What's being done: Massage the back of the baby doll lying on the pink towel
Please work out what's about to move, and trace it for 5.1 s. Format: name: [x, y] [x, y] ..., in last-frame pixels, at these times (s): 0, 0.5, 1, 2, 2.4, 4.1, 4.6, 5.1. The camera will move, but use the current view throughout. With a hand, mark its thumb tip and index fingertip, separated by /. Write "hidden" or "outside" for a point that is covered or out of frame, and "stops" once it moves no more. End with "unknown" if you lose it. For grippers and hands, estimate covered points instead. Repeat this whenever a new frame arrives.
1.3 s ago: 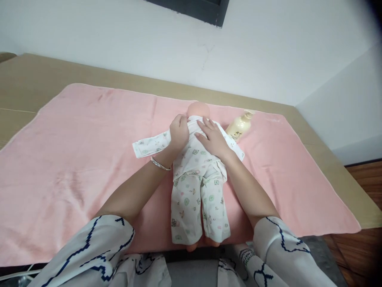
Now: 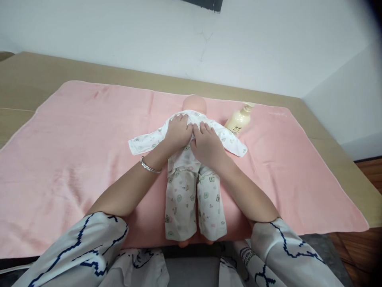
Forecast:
left hand: [189, 124]/[188, 117] [190, 126]/[190, 126] [190, 123]/[188, 119] [193, 134]/[196, 127] [192, 125]/[193, 128] [194, 127]/[193, 119] [195, 137]/[195, 128] [190, 126]/[193, 129]
right hand: [195, 136]/[196, 122] [200, 137]/[201, 125] [197, 128]/[198, 116] [201, 124]/[199, 124] [201, 128]/[198, 128] [200, 128]/[198, 121] [203, 128]/[200, 122] [199, 130]/[195, 128]

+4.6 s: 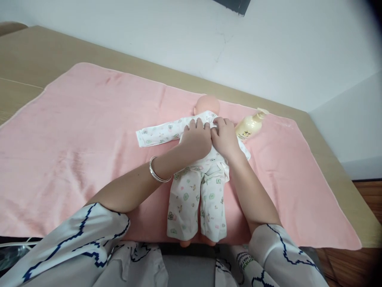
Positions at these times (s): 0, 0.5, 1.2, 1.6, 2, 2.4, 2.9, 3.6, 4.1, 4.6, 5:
left hand: [205, 137]/[206, 127] [201, 126]/[203, 129] [203, 130]/[204, 131] [204, 126]/[205, 117] [203, 123]/[202, 115] [203, 122]/[202, 115] [200, 122]/[200, 115] [204, 129]/[204, 120] [203, 129]/[205, 121] [202, 132]/[205, 121] [200, 128]/[200, 117]
right hand: [214, 129]/[211, 122] [210, 130]/[206, 128] [208, 130]/[206, 121] [209, 129]/[209, 118] [209, 126]/[209, 117] [207, 126]/[207, 116] [206, 126]/[207, 117] [206, 131]/[208, 116] [209, 128]/[208, 118] [209, 130]/[207, 121] [205, 138]/[201, 127]

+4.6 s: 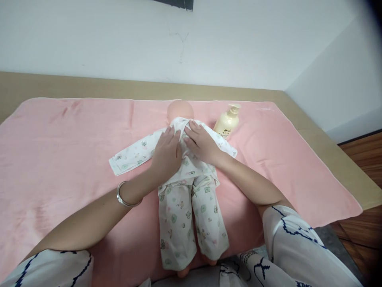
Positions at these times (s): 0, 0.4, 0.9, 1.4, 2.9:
left hand: [178, 143]/[180, 130] [176, 139]/[174, 126] [172, 140]/[169, 127] [170, 141]/[170, 128] [197, 105]/[211, 114]
right hand: [185, 139]/[183, 129] [182, 149]/[176, 138] [185, 143]/[179, 127] [185, 147]/[176, 136] [233, 112]/[229, 107]

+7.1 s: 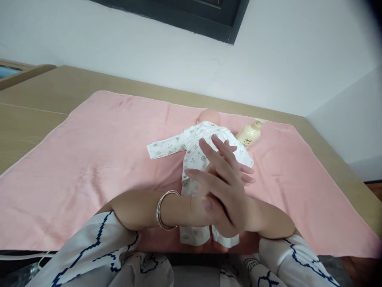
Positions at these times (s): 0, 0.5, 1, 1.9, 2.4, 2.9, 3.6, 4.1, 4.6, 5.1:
right hand: [192, 194]/[176, 170] [196, 214]/[181, 191] [206, 150]/[196, 127] [204, 137]/[204, 127] [208, 134]/[217, 126] [211, 131]/[215, 129] [213, 132]/[215, 126] [213, 136]/[214, 130] stops

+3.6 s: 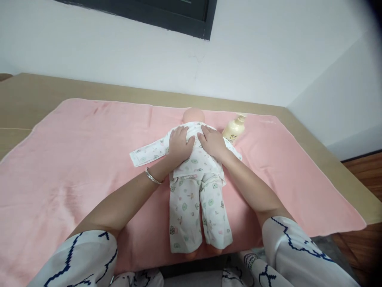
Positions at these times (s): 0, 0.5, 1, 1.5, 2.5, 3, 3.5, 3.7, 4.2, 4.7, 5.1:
left hand: [191, 137]/[189, 128] [190, 137]/[188, 127] [192, 136]/[191, 132] [192, 141]/[192, 138] [191, 139]/[188, 131] [195, 146]/[192, 134] [193, 141]/[190, 132] [197, 148]/[195, 138] [194, 143]/[189, 136] [186, 135]/[186, 135] [187, 136]/[186, 132]
right hand: [199, 133]/[201, 127] [199, 137]/[200, 131] [198, 139]/[201, 130] [199, 140]/[199, 130] [199, 142]/[195, 136] [198, 140]/[197, 129] [198, 141]/[196, 133] [200, 137]/[200, 128] [199, 138]/[199, 129] [198, 143]/[198, 139] [194, 141]/[197, 128]

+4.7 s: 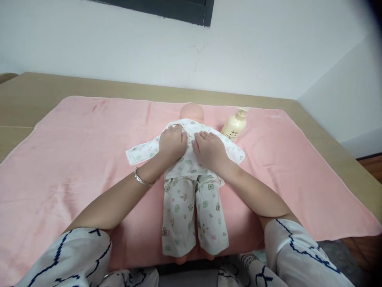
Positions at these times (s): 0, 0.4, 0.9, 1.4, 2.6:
left hand: [183, 132]/[183, 131] [184, 133]/[184, 128] [186, 139]/[192, 132] [194, 144]/[192, 133] [190, 137]/[187, 125]
right hand: [194, 141]/[195, 136] [192, 138]/[195, 124] [195, 136]/[199, 125] [198, 133]/[197, 123] [197, 133]/[197, 122]

